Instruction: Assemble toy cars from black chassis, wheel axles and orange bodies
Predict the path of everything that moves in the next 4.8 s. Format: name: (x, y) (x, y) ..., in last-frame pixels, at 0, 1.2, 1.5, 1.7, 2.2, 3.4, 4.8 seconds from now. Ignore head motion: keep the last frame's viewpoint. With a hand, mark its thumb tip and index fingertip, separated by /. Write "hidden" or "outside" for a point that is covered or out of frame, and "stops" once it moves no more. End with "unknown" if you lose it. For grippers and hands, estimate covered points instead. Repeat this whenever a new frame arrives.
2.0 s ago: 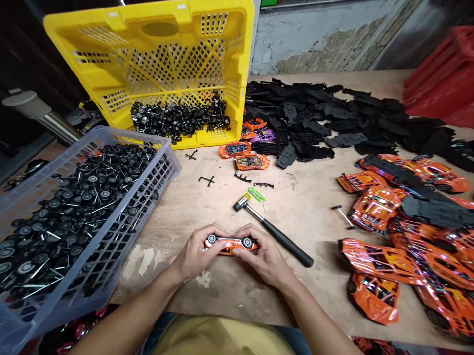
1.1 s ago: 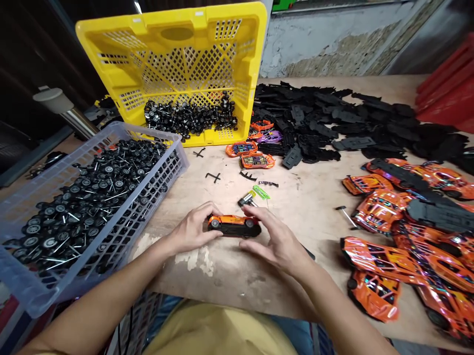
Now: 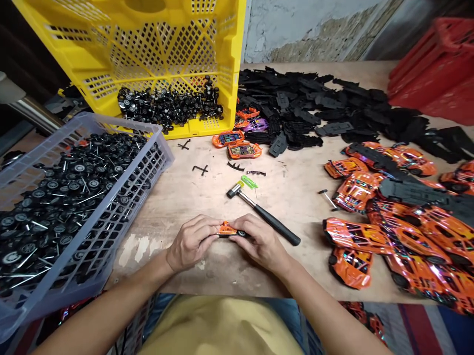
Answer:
orange toy car with black chassis: (227, 231) (214, 220) (218, 219) (221, 218) (209, 225) (203, 226) (226, 230)
small hammer with black handle: (264, 214) (264, 214) (264, 214) (264, 214) (264, 214) (258, 234) (268, 215)
left hand: (216, 238)/(224, 233) (220, 233)/(221, 230) (223, 234)/(219, 237) (225, 229)/(224, 219) (214, 225)/(212, 221) (198, 222)/(193, 227) (233, 230)/(233, 247)
right hand: (234, 238)/(230, 228) (191, 225)/(212, 213) (198, 207)/(212, 213) (228, 193)/(217, 205) (211, 204)/(218, 211) (259, 242)/(258, 250) (261, 233)/(257, 227)

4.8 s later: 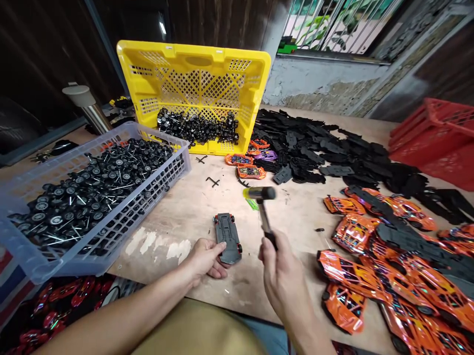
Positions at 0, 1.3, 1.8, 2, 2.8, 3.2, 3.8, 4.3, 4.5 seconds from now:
orange toy car with black chassis: (227, 239) (241, 246) (233, 242) (240, 242) (231, 254) (239, 254) (318, 237) (412, 230) (419, 218)
left hand: (234, 239)/(231, 257) (219, 247)/(235, 229) (226, 249)/(230, 232) (234, 249)/(235, 230) (234, 239)/(242, 251) (235, 233)/(245, 257) (248, 225)/(250, 244) (246, 179)/(248, 176) (246, 173)/(250, 174)
right hand: (259, 243)/(256, 239) (249, 255)/(250, 236) (235, 255)/(241, 241) (243, 242)/(244, 226) (237, 263)/(237, 237) (245, 261)/(246, 241) (325, 248)/(334, 236) (387, 222)/(397, 217) (310, 202)/(308, 198)

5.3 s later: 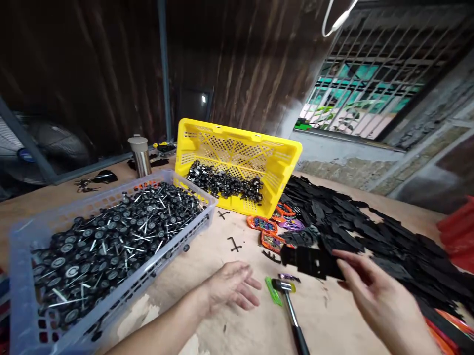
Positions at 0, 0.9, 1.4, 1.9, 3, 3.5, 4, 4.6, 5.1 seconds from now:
black car chassis: (311, 261) (213, 276) (214, 280) (216, 284) (231, 298) (227, 290) (234, 291) (236, 293) (250, 304)
wheel axle with small gearbox: hidden hidden (227, 189) (239, 196) hidden (251, 329) (252, 317) (254, 318) (271, 341)
left hand: (253, 266)/(256, 274) (206, 260)/(207, 269) unknown
right hand: (331, 260)/(327, 254) (171, 210)/(174, 211) (221, 191)/(224, 187) (238, 203)/(237, 203) (269, 318)/(273, 326) (254, 330)/(255, 328) (250, 311)/(254, 312) (255, 311)/(259, 307) (269, 332)/(269, 306)

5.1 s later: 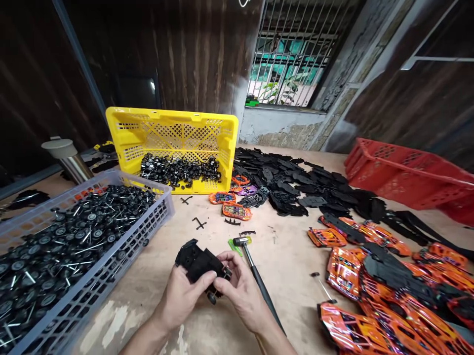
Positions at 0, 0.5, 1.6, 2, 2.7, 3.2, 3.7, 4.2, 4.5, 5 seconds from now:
black car chassis: (201, 266) (190, 269) (182, 251) (184, 252) (183, 252) (180, 250) (183, 251) stops
wheel axle with small gearbox: (218, 286) (201, 283) (184, 264) (186, 266) (185, 265) (182, 263) (183, 266) (181, 270) (183, 273) (186, 265)
metal axle with black wheels: hidden hidden hidden hidden (140, 206) (123, 220) (127, 189) (188, 239) (188, 241) (194, 240)
left hand: (213, 271)/(216, 261) (191, 257)/(195, 256) (167, 226)/(195, 231) (169, 226)/(195, 231) (169, 225)/(193, 234) (168, 224)/(192, 233) (168, 225)/(192, 234) (169, 226)/(195, 238) (176, 228)/(198, 242) (180, 229)/(191, 229)
right hand: (214, 280)/(219, 261) (223, 267)/(223, 260) (117, 193)/(120, 192) (134, 191)/(131, 189) (144, 210)/(138, 214) (125, 227)/(123, 228) (117, 190)/(118, 192) (186, 241)/(184, 239) (188, 240)/(185, 243) (196, 239)/(191, 233)

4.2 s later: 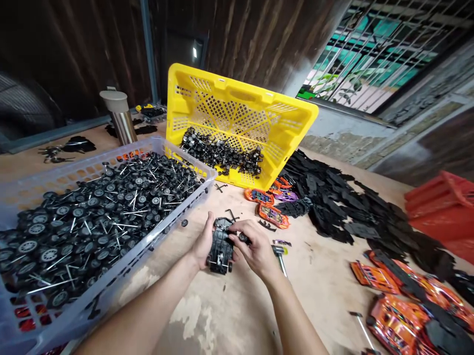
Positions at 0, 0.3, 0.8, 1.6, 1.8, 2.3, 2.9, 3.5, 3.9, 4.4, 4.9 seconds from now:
black car chassis: (221, 246) (223, 248) (222, 244) (219, 239) (215, 238) (217, 240) (231, 235) (233, 238) (245, 238) (250, 243) (248, 250)
orange car body shell: (273, 215) (273, 215) (273, 215) (273, 226) (250, 265) (247, 256) (236, 257) (234, 260) (246, 259) (250, 265) (251, 266)
left hand: (210, 212)/(237, 234) (217, 216)/(238, 238) (221, 219)/(229, 221) (215, 214)/(228, 216) (215, 214)/(226, 216) (217, 216)/(223, 215) (228, 241)/(231, 222) (228, 240)/(235, 227) (242, 244)/(246, 244) (245, 251)/(249, 244) (252, 262)/(254, 253)
right hand: (232, 236)/(230, 233) (235, 237)/(230, 238) (240, 236)/(235, 228) (283, 226)/(294, 206) (274, 284)/(280, 262) (244, 267)/(244, 242) (239, 264)/(242, 240) (235, 268)/(243, 242) (240, 262)/(261, 236) (252, 254)/(254, 248) (274, 240)/(258, 253)

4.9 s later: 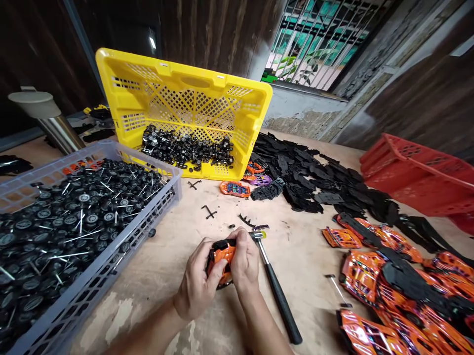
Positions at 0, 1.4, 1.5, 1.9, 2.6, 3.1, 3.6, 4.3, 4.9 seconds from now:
black car chassis: (220, 247) (212, 242) (206, 238) (213, 248) (216, 254) (221, 248) (224, 246) (219, 292) outside
orange car body shell: (223, 263) (246, 277) (248, 278) (226, 275) (225, 262) (228, 267) (226, 273) (222, 278) (234, 331)
left hand: (224, 259)/(227, 248) (206, 241)/(218, 227) (200, 235)/(213, 224) (204, 243)/(219, 229) (206, 249)/(219, 231) (221, 253)/(229, 247) (224, 259)/(225, 244) (235, 273)/(237, 265) (245, 309)/(247, 299)

